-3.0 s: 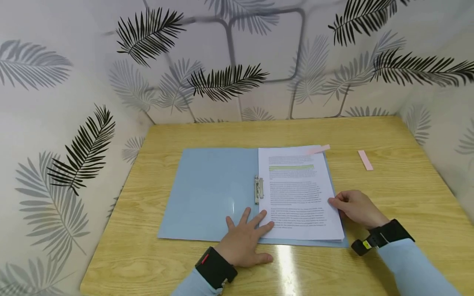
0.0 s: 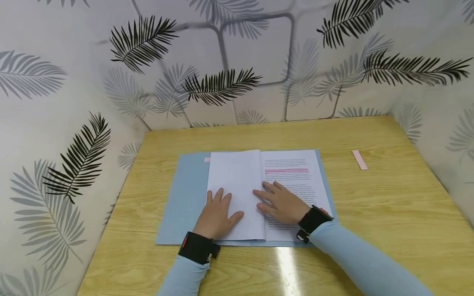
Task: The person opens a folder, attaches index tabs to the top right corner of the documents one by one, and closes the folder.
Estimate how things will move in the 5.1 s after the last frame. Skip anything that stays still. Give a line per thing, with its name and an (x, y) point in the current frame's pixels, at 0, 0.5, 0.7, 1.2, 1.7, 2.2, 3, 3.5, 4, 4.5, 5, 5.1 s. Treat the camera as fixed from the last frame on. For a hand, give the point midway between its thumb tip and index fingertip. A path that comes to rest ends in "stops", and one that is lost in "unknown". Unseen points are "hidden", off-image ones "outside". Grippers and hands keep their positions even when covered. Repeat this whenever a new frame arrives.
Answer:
pad of pink index tabs: (359, 160) (359, 160) (359, 160) (359, 157) (356, 157) (301, 164) (267, 181) stops
left hand: (238, 199) (237, 197) (238, 197) (245, 199) (245, 199) (252, 188) (267, 189) (264, 189) (266, 193) stops
right hand: (255, 194) (307, 168) (348, 162) (353, 162) (348, 163) (302, 167) (265, 180) (264, 184) (265, 186) stops

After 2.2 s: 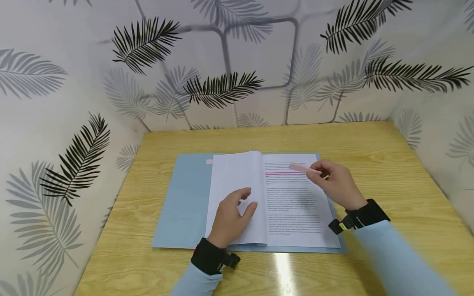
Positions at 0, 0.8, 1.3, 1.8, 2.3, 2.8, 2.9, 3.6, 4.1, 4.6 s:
pad of pink index tabs: (304, 169) (270, 185) (271, 186) (273, 187) (273, 188) (273, 187) (273, 187) (268, 189) (263, 189) (263, 190)
left hand: (254, 192) (268, 193) (266, 193) (268, 197) (267, 197) (268, 198) (268, 198) (268, 198) (266, 193) (267, 194)
right hand: (304, 171) (267, 184) (266, 188) (267, 190) (271, 188) (270, 189) (270, 190) (268, 190) stops

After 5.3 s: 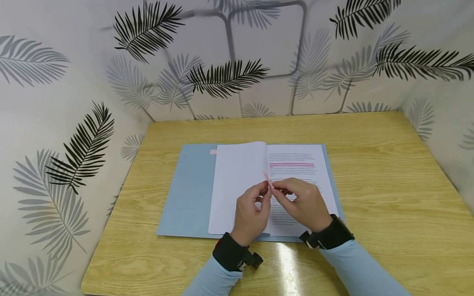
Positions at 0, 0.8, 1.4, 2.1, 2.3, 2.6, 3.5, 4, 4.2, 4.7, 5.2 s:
pad of pink index tabs: (269, 182) (274, 181) (278, 179) (289, 174) (304, 162) (337, 149) (367, 153) (367, 152) (367, 152) (370, 155) (370, 155)
left hand: (269, 184) (271, 192) (271, 195) (272, 197) (271, 198) (269, 198) (268, 200) (269, 201) (269, 201) (272, 199) (279, 197)
right hand: (270, 186) (274, 182) (279, 177) (291, 168) (300, 163) (331, 151) (359, 155) (360, 155) (361, 154) (302, 175) (283, 184)

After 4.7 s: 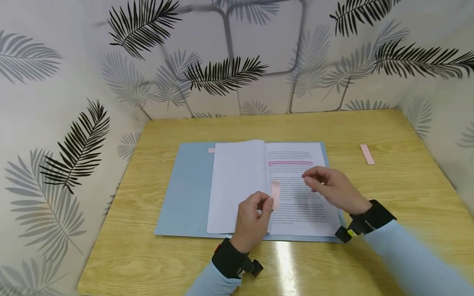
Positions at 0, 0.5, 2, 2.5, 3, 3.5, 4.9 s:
single pink index tab: (276, 195) (281, 192) (301, 170) (323, 149) (318, 148) (312, 148) (311, 148)
left hand: (271, 198) (278, 196) (292, 173) (291, 184) (290, 188) stops
right hand: (301, 174) (282, 183) (302, 170) (313, 147) (309, 146) (306, 148) (304, 149)

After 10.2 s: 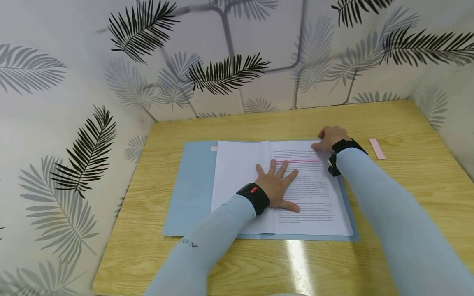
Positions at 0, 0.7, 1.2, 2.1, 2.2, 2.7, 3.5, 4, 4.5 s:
right hand: (311, 143) (315, 140) (314, 143) (316, 142) (315, 142) (312, 145) (314, 144) (313, 143) (321, 139)

